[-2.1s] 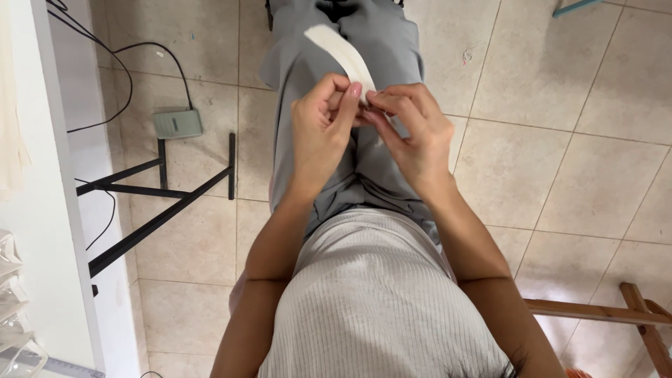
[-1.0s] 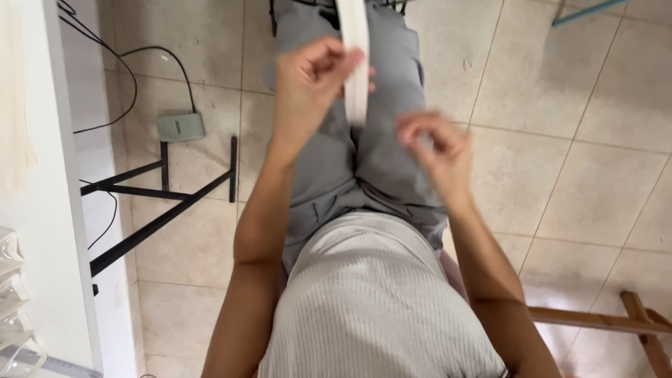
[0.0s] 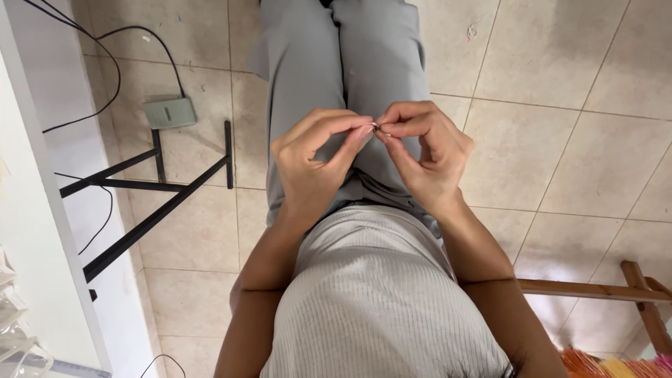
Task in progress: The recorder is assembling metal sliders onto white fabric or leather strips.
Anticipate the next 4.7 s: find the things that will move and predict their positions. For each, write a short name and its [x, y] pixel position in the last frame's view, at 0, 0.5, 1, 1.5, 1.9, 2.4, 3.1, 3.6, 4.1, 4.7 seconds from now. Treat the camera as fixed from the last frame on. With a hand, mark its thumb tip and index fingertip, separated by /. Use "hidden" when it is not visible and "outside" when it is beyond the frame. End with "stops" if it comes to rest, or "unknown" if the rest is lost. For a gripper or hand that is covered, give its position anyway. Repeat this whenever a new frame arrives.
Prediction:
white zipper strip: [371, 126] [369, 144] [371, 133] [353, 164] [349, 165] [351, 165] [352, 167] [352, 166] [374, 143] [397, 146]
small metal zipper slider: [377, 127] [384, 132] [392, 122] [392, 132] [390, 140] [394, 142] [394, 142] [391, 144] [391, 148] [387, 154]
left hand: [368, 125]/[364, 118] [368, 127]/[370, 125] [377, 127]/[375, 119] [380, 149]/[372, 147] [377, 151]/[366, 151] [377, 152]/[367, 150] [379, 154]/[370, 149] [375, 154]/[368, 150] [377, 144]/[374, 139] [386, 147]/[386, 137]
right hand: [379, 131]/[390, 128] [391, 131]/[405, 127] [405, 117]/[417, 112] [398, 132]/[409, 127] [394, 139]/[407, 138] [398, 142]/[409, 140] [398, 142]/[408, 139] [395, 145]/[401, 145] [389, 143]/[402, 131] [399, 149]/[406, 141]

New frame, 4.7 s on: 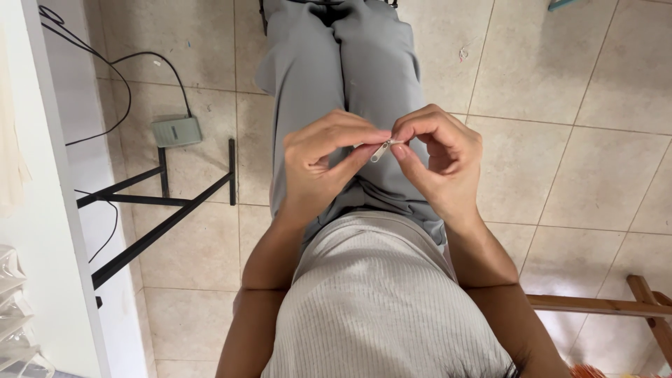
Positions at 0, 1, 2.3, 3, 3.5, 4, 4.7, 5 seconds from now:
white zipper strip: [391, 142] [372, 159] [374, 156] [369, 144] [381, 138] [364, 127] [407, 232] [411, 250]
right hand: [394, 145]/[400, 137] [386, 150]/[391, 144] [385, 152]/[387, 145] [389, 144]/[392, 137] [384, 138]/[392, 129] [373, 154]/[378, 139] [418, 295]/[416, 313] [430, 247]/[432, 268]

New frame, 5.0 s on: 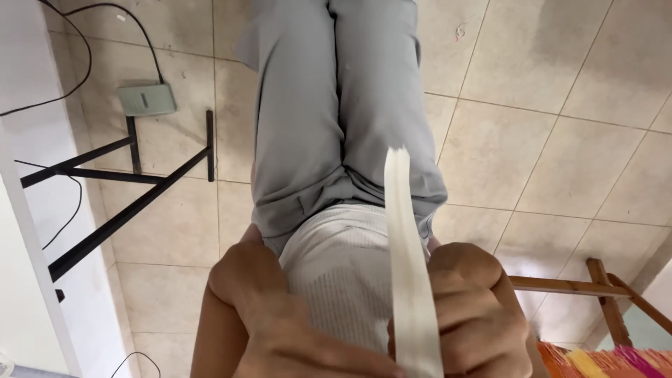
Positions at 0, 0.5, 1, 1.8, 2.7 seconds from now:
white zipper strip: [410, 271] [419, 275] [423, 275] [363, 141] [369, 139]
left hand: [637, 338]/[639, 329] [592, 343]/[592, 337] [539, 353]/[537, 347] [358, 169]/[365, 160] [375, 146]/[372, 144]
right hand: [437, 281]/[434, 297] [435, 352]/[440, 357] [415, 349]/[438, 352] [383, 180]/[383, 185] [375, 153]/[374, 173]

